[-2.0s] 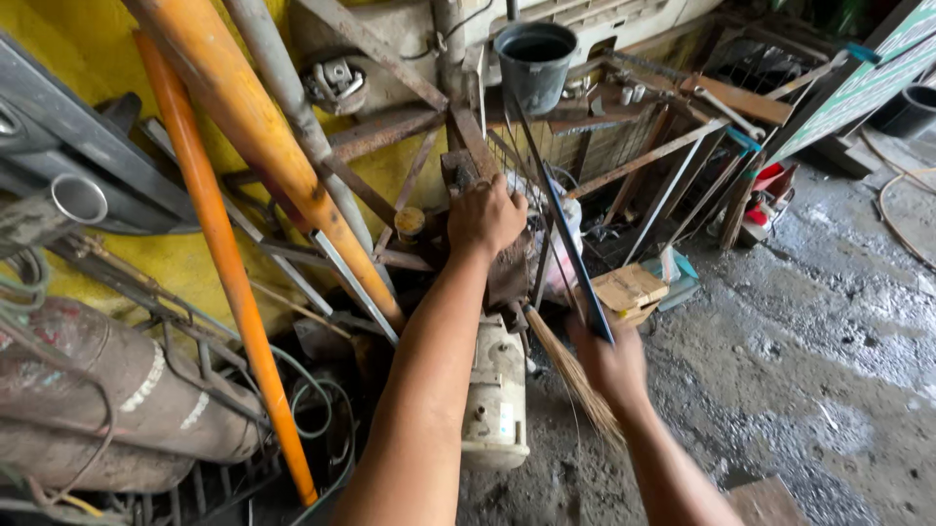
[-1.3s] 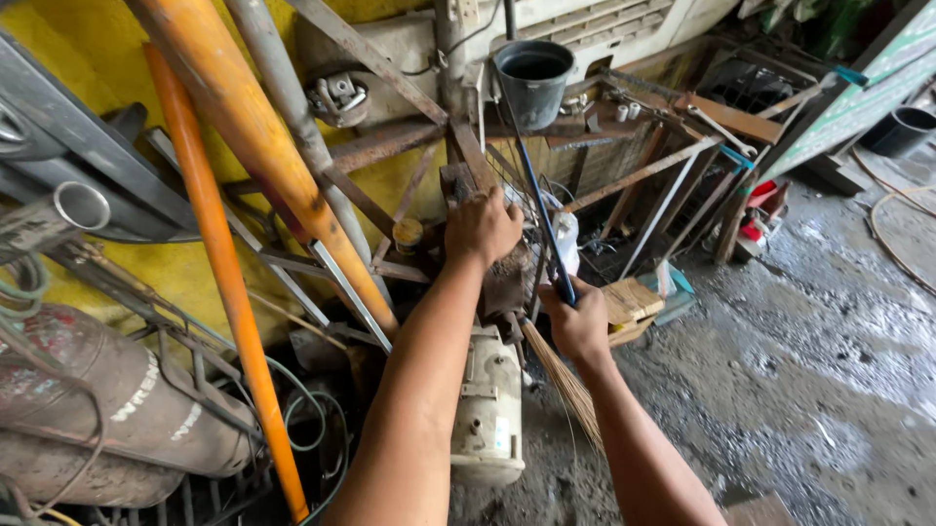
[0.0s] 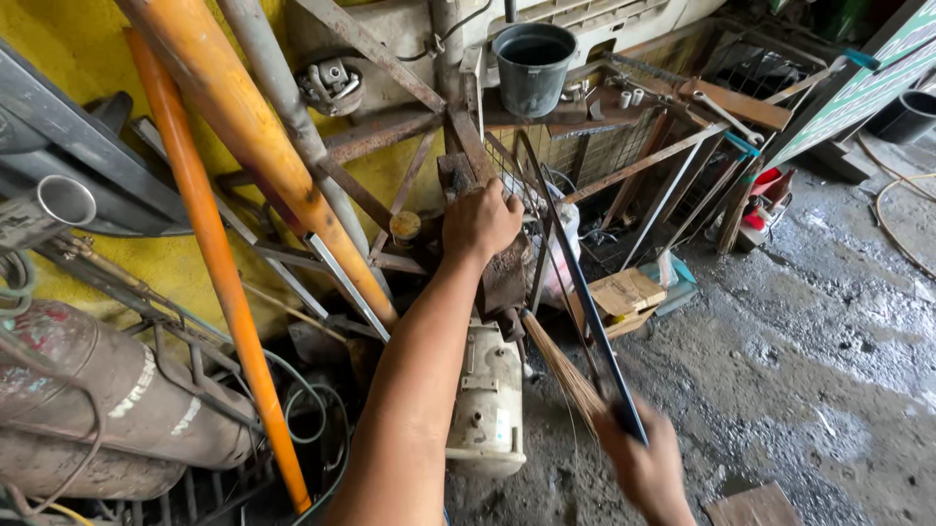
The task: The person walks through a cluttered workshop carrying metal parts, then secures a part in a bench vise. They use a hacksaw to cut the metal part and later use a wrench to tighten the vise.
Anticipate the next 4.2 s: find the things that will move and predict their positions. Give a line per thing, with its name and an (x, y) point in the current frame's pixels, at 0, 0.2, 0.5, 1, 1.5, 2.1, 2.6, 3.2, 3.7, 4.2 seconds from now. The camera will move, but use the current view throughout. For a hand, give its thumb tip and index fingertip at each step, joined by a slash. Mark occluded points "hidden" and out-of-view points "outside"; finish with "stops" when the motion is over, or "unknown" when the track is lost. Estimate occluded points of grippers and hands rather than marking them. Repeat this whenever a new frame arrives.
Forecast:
blue hacksaw: (573, 281) (573, 277) (555, 232) (544, 191) (540, 172) (541, 173) (535, 167) (531, 163) (539, 159) (546, 190)
right hand: (602, 417)/(612, 434) (597, 413)/(602, 421) (576, 346)/(579, 365) (557, 295)/(564, 315) (552, 280)/(553, 297) (555, 283)/(559, 301) (548, 273)/(553, 294) (547, 271)/(552, 293) (555, 266)/(555, 289) (562, 303)/(565, 321)

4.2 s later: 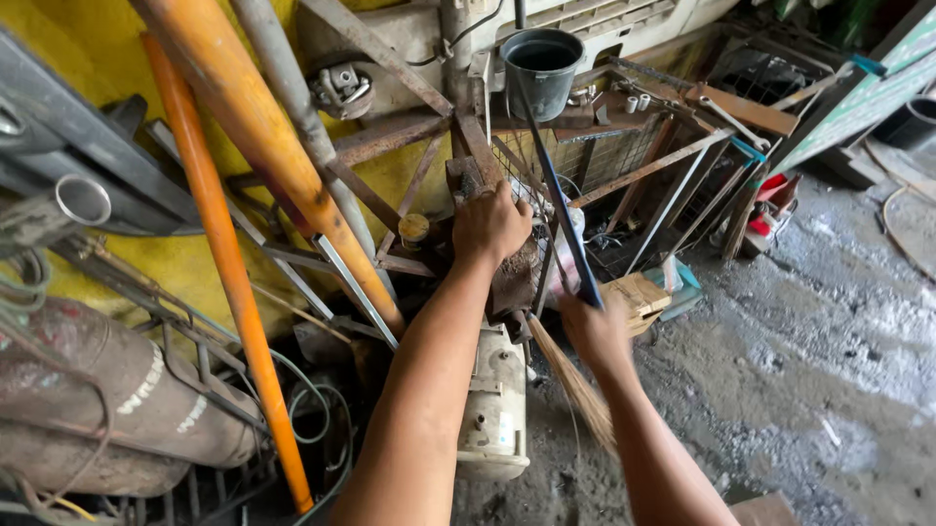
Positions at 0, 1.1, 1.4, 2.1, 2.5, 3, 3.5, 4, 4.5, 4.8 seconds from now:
blue hacksaw: (554, 193) (576, 249) (566, 240) (600, 311) (561, 217) (541, 159) (538, 164) (560, 212) (579, 252) (563, 230)
right hand: (569, 305)/(572, 323) (599, 367)/(598, 377) (597, 354)/(592, 368) (627, 442)/(631, 459) (586, 332)/(585, 353) (557, 266)/(560, 282) (556, 265)/(558, 286) (583, 310)/(586, 335) (605, 356)/(599, 369) (587, 344)/(584, 359)

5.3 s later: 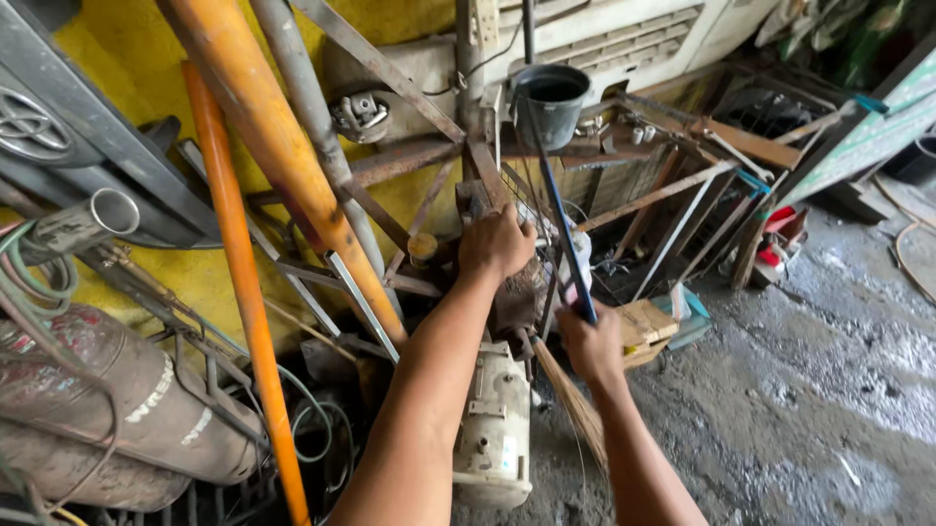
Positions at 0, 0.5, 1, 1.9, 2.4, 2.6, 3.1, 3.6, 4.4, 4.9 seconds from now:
blue hacksaw: (556, 207) (544, 192) (548, 203) (593, 341) (566, 292) (573, 309) (575, 349) (565, 302) (570, 281) (586, 330)
right hand: (568, 321)/(569, 341) (549, 289)/(550, 303) (564, 312)/(565, 328) (619, 484)/(625, 491) (589, 410)/(595, 429) (587, 427)/(590, 440) (590, 436)/(590, 417) (572, 389)/(573, 386) (592, 388)/(591, 379) (603, 450)/(603, 432)

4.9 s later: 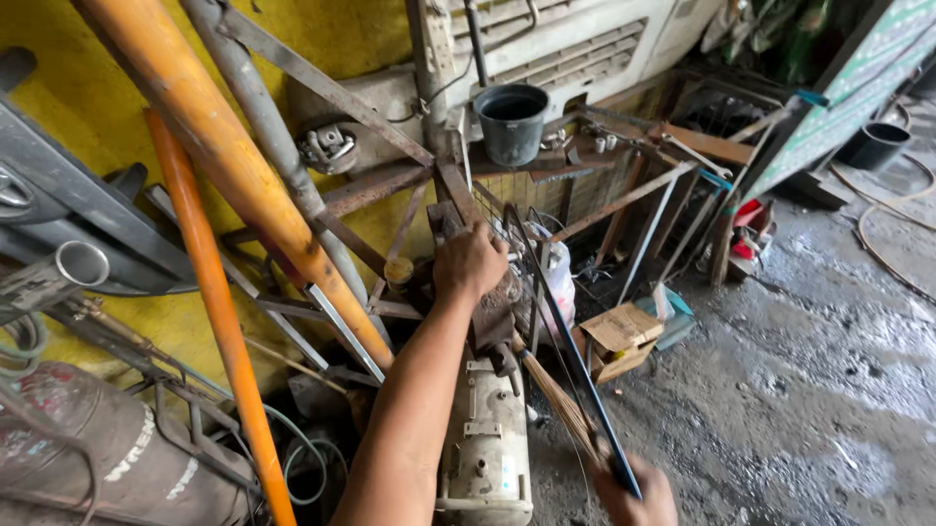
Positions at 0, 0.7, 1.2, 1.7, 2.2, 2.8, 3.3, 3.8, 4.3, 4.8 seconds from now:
blue hacksaw: (565, 339) (518, 218) (545, 286) (564, 332) (577, 350) (591, 315) (611, 293) (613, 266) (462, 212) (441, 208)
left hand: (497, 237)/(483, 240) (493, 238)/(480, 240) (496, 233)/(479, 222) (493, 239)/(482, 233) (496, 237)/(482, 235) (502, 234)/(483, 239) (517, 258)/(509, 260) (485, 215)/(467, 223) (425, 257)/(417, 261) (444, 250)/(434, 252)
right hand: (592, 457)/(590, 440) (538, 318)/(540, 336) (573, 387)/(572, 406) (597, 449)/(598, 463) (614, 481)/(617, 495) (603, 406)/(599, 422) (639, 401)/(636, 415) (643, 374)/(641, 387) (516, 248)/(519, 239) (491, 236)/(492, 231)

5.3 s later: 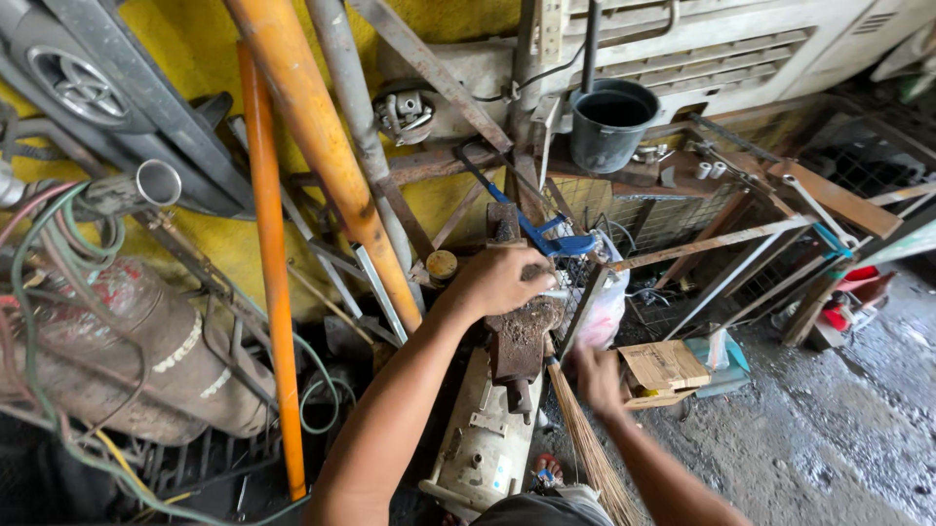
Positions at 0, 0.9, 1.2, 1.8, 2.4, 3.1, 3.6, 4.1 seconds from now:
short silver metal tube: (554, 294) (562, 295) (562, 294) (628, 335) (933, 372) outside outside outside
bench vise handle: (525, 402) (498, 410) (501, 409) (540, 421) (605, 382) stops
left hand: (548, 282)/(540, 277) (576, 305)/(571, 282) (573, 307)/(569, 297) (640, 355)/(647, 326) (881, 367)/(878, 350) outside (908, 152)/(893, 151) (888, 130)/(874, 132)
right hand: (579, 334)/(568, 367) (472, 422)/(478, 415) (455, 461)/(453, 435) (563, 435)/(561, 417) (864, 463)/(854, 439) outside outside (929, 184)/(935, 161)

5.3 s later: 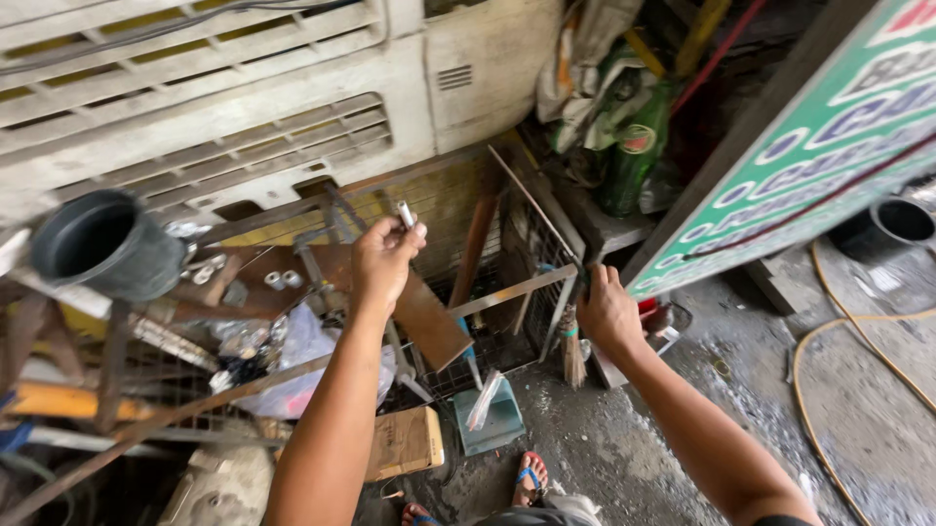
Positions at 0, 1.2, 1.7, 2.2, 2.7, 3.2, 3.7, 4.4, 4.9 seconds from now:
short silver metal tube: (407, 215) outside (147, 322) (216, 324) (346, 277) (408, 289) (364, 290) (211, 329) (158, 381)
round file with black and teal handle: (563, 241) (261, 339) (330, 367) (336, 377) (399, 343) (442, 340) (404, 340) (285, 377) (258, 419)
metal pipe fitting: (202, 272) (202, 272) (202, 272) (202, 272) (202, 272) (223, 264) (215, 289) (45, 356) outside
left hand: (422, 228)/(417, 223) outside/(11, 323) (160, 331)/(184, 314) (231, 331)/(248, 324) (273, 310)/(271, 305) (247, 262)/(216, 263) (239, 290)/(223, 285) (102, 356)/(79, 335) outside
right hand: (585, 289)/(593, 270) (354, 375)/(341, 350) (379, 385)/(381, 412) (359, 385)/(370, 426) (424, 361)/(426, 399) (467, 373)/(470, 410) (430, 372)/(434, 407) (314, 396)/(336, 428) (297, 427)/(326, 466)

